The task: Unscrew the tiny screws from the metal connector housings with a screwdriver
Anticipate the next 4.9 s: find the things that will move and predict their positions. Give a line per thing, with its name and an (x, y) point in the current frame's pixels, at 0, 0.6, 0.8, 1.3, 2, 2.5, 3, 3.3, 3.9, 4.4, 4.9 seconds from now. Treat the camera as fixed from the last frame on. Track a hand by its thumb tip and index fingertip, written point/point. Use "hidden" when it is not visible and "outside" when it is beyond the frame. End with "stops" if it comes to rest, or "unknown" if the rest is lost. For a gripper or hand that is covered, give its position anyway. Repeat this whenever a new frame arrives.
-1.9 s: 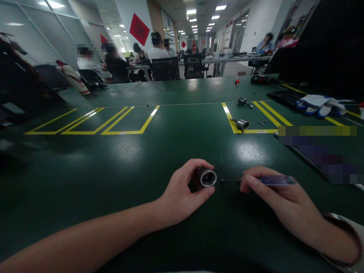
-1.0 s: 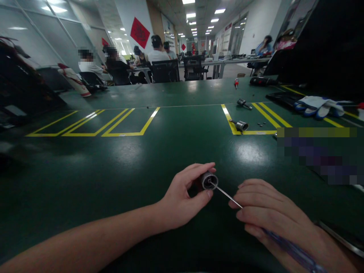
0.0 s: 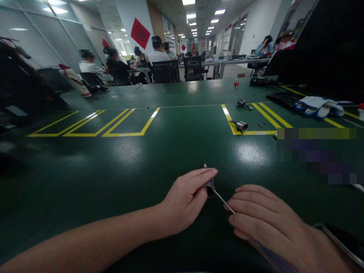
purple-handled screwdriver: (253, 240) (253, 235) (251, 233) (251, 231) (263, 224) (214, 121) (208, 131) (205, 137) (206, 132) (207, 132) (206, 135)
metal connector housing: (209, 186) (198, 173) (202, 175) (208, 180) (193, 159) (174, 119) (179, 128) (184, 132) stops
left hand: (204, 186)/(221, 172) (195, 170)/(209, 160) (200, 173)/(211, 161) (205, 178)/(218, 166) (197, 171)/(200, 146) (186, 126)/(179, 122) (191, 132)/(183, 132) (188, 134)/(185, 135) (193, 135)/(187, 136) (191, 133)/(186, 135) (189, 134)/(186, 136)
right hand: (245, 231)/(228, 226) (246, 240)/(231, 233) (248, 237)/(227, 222) (248, 234)/(226, 217) (251, 225)/(233, 210) (214, 112)/(207, 124) (203, 131)/(204, 132) (197, 139)/(194, 140) (206, 127)/(203, 133) (206, 128)/(203, 134) (202, 132)/(201, 138)

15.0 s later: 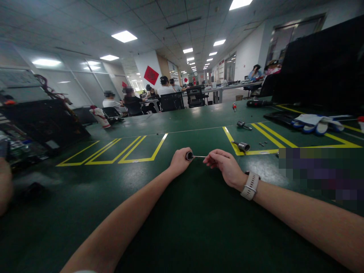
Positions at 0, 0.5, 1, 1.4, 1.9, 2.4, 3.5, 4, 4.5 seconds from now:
purple-handled screwdriver: (209, 157) (212, 159) (213, 159) (217, 157) (209, 161) (208, 162) (207, 160) stops
right hand: (210, 154)/(209, 159) (208, 156)/(206, 162) (207, 157)/(207, 163) (213, 153)/(212, 159) (203, 161)/(200, 166) (202, 162)/(200, 167) (204, 159)/(202, 164) (205, 157)/(204, 162) (206, 156)/(205, 160)

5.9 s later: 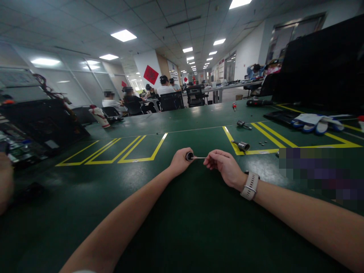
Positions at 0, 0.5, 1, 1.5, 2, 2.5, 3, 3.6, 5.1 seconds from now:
purple-handled screwdriver: (209, 158) (212, 160) (213, 159) (216, 158) (219, 152) (246, 133) (239, 141) (236, 147) (243, 173)
metal connector housing: (189, 156) (187, 153) (189, 156) hidden hidden hidden hidden (160, 144) (162, 151)
metal connector housing: (243, 146) (243, 146) (243, 146) (243, 146) (243, 146) (243, 146) (240, 146) (229, 147) (216, 195)
left hand: (196, 158)/(192, 160) (193, 156)/(190, 155) (196, 164)/(194, 157) (201, 162)/(201, 162) (190, 163)/(188, 164) (161, 158)/(159, 162) (168, 147)/(167, 149) (165, 143)/(166, 141) (217, 206)/(219, 193)
right hand: (209, 154)/(208, 159) (207, 156)/(207, 162) (208, 157)/(207, 163) (208, 157)/(208, 163) (217, 147)/(216, 152) (240, 133)/(241, 133) (234, 143)/(236, 140) (231, 148)/(231, 145) (237, 161)/(237, 175)

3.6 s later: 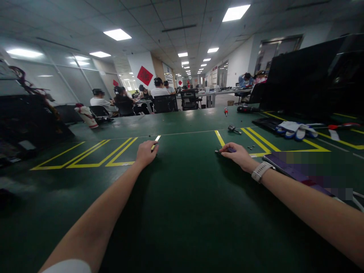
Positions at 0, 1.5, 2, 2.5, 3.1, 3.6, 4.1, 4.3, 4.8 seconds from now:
purple-handled screwdriver: (227, 151) (232, 176) (231, 181) (245, 186) (244, 233) (235, 240) (229, 243) (230, 244) (240, 199)
metal connector housing: (153, 147) (155, 155) stops
metal connector housing: (220, 152) (207, 197) (194, 177) (202, 192) (203, 197) (201, 199) (199, 199) (200, 199) (196, 193)
left hand: (158, 146)/(158, 144) (208, 208)/(210, 196) (197, 184)/(195, 175) (208, 204)/(207, 184) (210, 202)/(211, 189) (208, 204)/(209, 191) (206, 200)/(209, 191) (206, 200)/(208, 191) (203, 197)/(203, 185)
right hand: (222, 152)/(222, 149) (227, 165)/(227, 178) (220, 173)/(224, 188) (238, 178)/(236, 196) (228, 224)/(224, 235) (218, 238)/(226, 251) (213, 246)/(221, 254) (213, 246)/(220, 251) (227, 194)/(227, 210)

